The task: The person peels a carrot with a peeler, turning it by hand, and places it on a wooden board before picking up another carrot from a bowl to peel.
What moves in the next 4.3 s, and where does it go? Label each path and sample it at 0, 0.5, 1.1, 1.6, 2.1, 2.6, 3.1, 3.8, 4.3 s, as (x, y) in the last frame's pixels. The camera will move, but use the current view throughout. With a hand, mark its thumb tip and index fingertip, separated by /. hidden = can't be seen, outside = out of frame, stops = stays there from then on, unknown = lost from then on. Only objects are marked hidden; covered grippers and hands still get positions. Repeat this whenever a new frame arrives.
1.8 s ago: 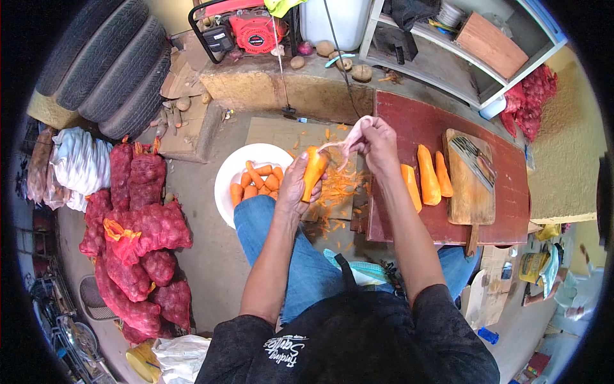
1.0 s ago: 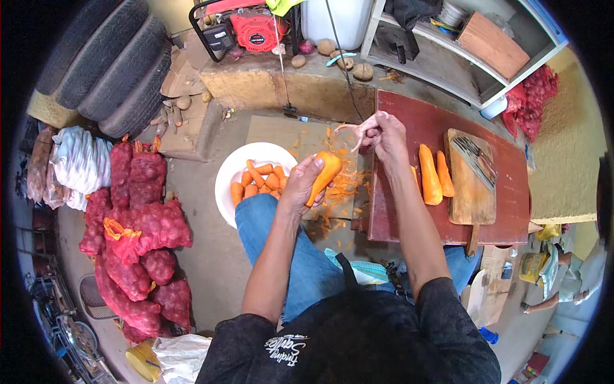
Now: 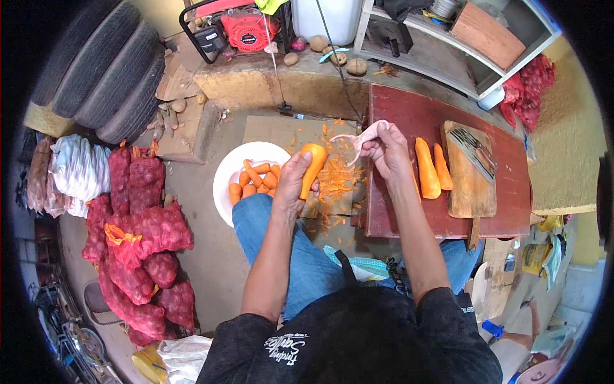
pink Y-shaped peeler: (360, 140) (355, 137) (348, 137) (332, 146) (326, 152) (334, 146) (341, 138) (358, 133) (346, 143)
left hand: (306, 151)/(318, 154) (299, 150)/(315, 158) (299, 152)/(318, 161) (291, 149)/(313, 154) (293, 148)/(315, 160) (298, 147)/(316, 157) (300, 149)/(321, 163) stops
right hand: (383, 123)/(376, 127) (373, 120)/(370, 123) (368, 117)/(361, 122) (353, 128)/(346, 131) (338, 128)/(335, 132) (353, 120)/(347, 128) (360, 114)/(353, 122) (380, 110)/(373, 116) (363, 123)/(364, 125)

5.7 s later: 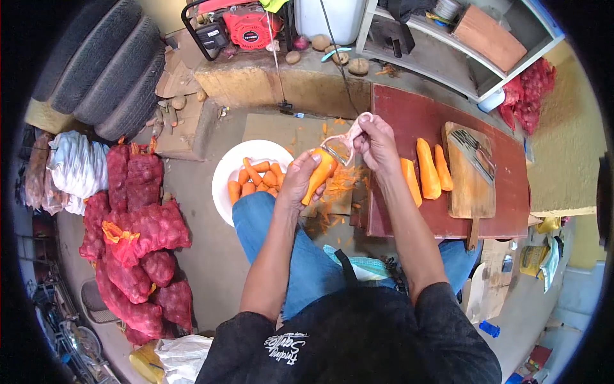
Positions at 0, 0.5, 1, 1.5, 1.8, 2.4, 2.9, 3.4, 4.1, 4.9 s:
pink Y-shaped peeler: (349, 137) (337, 155) (366, 125) (335, 151) (336, 150) (349, 138) (356, 146) (336, 154) (347, 148) (363, 133)
thick tapered peeled carrot: (319, 174) (313, 176) (308, 173) (307, 172) (307, 172) (315, 174) (318, 176) (314, 180) (319, 178) (318, 177)
left hand: (317, 154)/(325, 155) (306, 148)/(326, 161) (298, 149)/(315, 162) (295, 147)/(318, 160) (296, 148)/(319, 161) (307, 149)/(325, 167) (307, 148)/(327, 157) (302, 147)/(321, 154) (314, 149)/(326, 160) (311, 150)/(324, 163)
right hand: (365, 119)/(364, 123) (350, 138)/(355, 135) (382, 111)/(382, 112) (349, 133)/(352, 131) (355, 128)/(357, 128) (364, 120)/(365, 122) (368, 130)/(375, 129) (338, 149)/(348, 139) (349, 139)/(354, 135) (363, 128)/(371, 123)

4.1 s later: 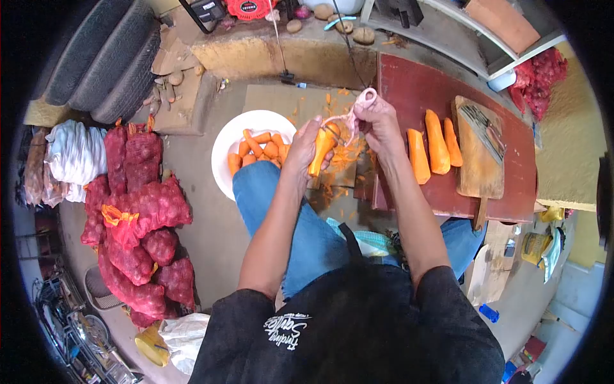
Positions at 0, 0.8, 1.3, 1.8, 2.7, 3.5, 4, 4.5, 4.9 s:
pink Y-shaped peeler: (352, 115) (369, 100) (357, 110) (359, 113) (365, 105) (364, 106) (339, 122) (320, 122) (396, 131)
thick tapered peeled carrot: (322, 147) (322, 146) (321, 143) (322, 147) (317, 146) (313, 144) (313, 133) (312, 156) (316, 153)
left hand: (317, 115)/(330, 128) (313, 118)/(328, 131) (313, 114)/(331, 129) (317, 118)/(330, 133) (306, 116)/(331, 132) (303, 116)/(326, 133) (307, 113)/(330, 117) (311, 122)/(324, 122) (306, 122)/(328, 131)
right hand: (355, 106)/(360, 102) (370, 94)/(378, 90) (357, 104)/(363, 97) (363, 104)/(367, 99) (369, 101)/(375, 91) (365, 102)/(371, 91) (340, 105)/(342, 104) (325, 133)/(323, 120) (410, 129)/(408, 121)

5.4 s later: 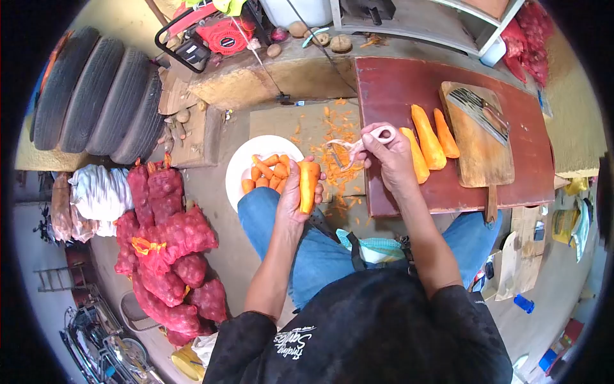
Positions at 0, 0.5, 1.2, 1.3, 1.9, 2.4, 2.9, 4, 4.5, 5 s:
pink Y-shaped peeler: (359, 145) (330, 156) (320, 131) (332, 119) (319, 142) (342, 114) (330, 137) (340, 119) (320, 139) (336, 138)
thick tapered peeled carrot: (308, 184) (307, 189) (310, 174) (310, 175) (308, 177) (305, 171) (309, 173) (301, 170) (301, 168) (299, 164)
left hand: (297, 162)/(313, 159) (313, 198)/(320, 163) (318, 188)/(317, 157) (318, 187)/(316, 157) (312, 184)/(319, 160) (309, 182)/(316, 163) (313, 179)/(320, 161) (307, 176)/(307, 155) (304, 166)/(296, 144) (303, 169)/(296, 141)
right hand: (366, 136)/(364, 132) (334, 139)/(333, 137) (320, 117)/(322, 117) (329, 104)/(332, 105) (317, 127)/(316, 123) (348, 99)/(346, 97) (332, 118)/(332, 115) (345, 105)/(347, 102) (324, 124)/(326, 121) (342, 122)/(345, 119)

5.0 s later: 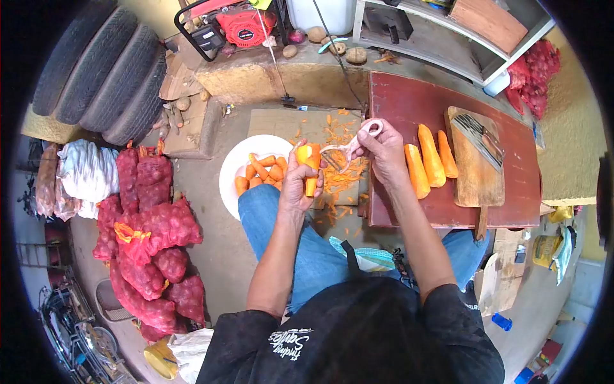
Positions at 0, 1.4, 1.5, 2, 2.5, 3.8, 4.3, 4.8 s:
pink Y-shaped peeler: (352, 146) (366, 121) (357, 125) (347, 129) (360, 142) (360, 138) (372, 151) (372, 148)
left hand: (314, 171)/(308, 143) (316, 182)/(321, 157) (316, 181)/(320, 157) (318, 181)/(327, 158) (311, 168)/(314, 146) (314, 178)/(325, 148) (314, 163)/(321, 146) (298, 152)/(315, 145)
right hand: (361, 131)/(363, 129) (371, 105)/(372, 107) (361, 112)/(363, 111) (354, 115)/(355, 115) (368, 123)/(369, 123) (367, 118)/(370, 119) (379, 133)/(381, 132) (379, 131)/(382, 129)

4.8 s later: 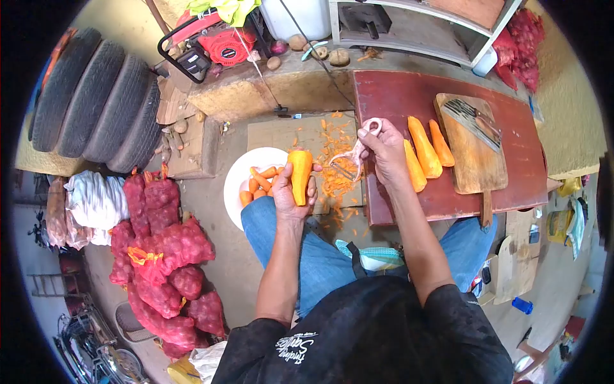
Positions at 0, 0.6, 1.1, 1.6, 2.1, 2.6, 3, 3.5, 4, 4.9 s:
pink Y-shaped peeler: (358, 149) (349, 139) (440, 209) (440, 213) (403, 212) (390, 202) (371, 192) (361, 208) (390, 189) (315, 164)
thick tapered peeled carrot: (300, 174) (310, 176) (377, 172) (391, 164) stops
thick unpeeled carrot: hidden hidden (292, 186) (292, 186) (292, 186) (292, 186) (291, 183) (289, 183) (266, 166) (306, 160)
left hand: (288, 162)/(304, 153) (305, 163)/(315, 161) (378, 176)/(361, 153) (391, 184)/(383, 154) (351, 169)/(346, 153) (278, 189)/(276, 182) (293, 188)/(283, 177) (294, 183)/(286, 178) (263, 158)/(259, 151) (288, 142)/(302, 132)
right hand: (362, 130)/(366, 128) (354, 126)/(358, 123) (457, 199)/(457, 196) (457, 205)/(456, 201) (424, 197)/(419, 191) (405, 186)/(398, 179) (361, 194)/(362, 185) (353, 215)/(357, 208) (410, 164)/(399, 166) (319, 153)/(318, 146)

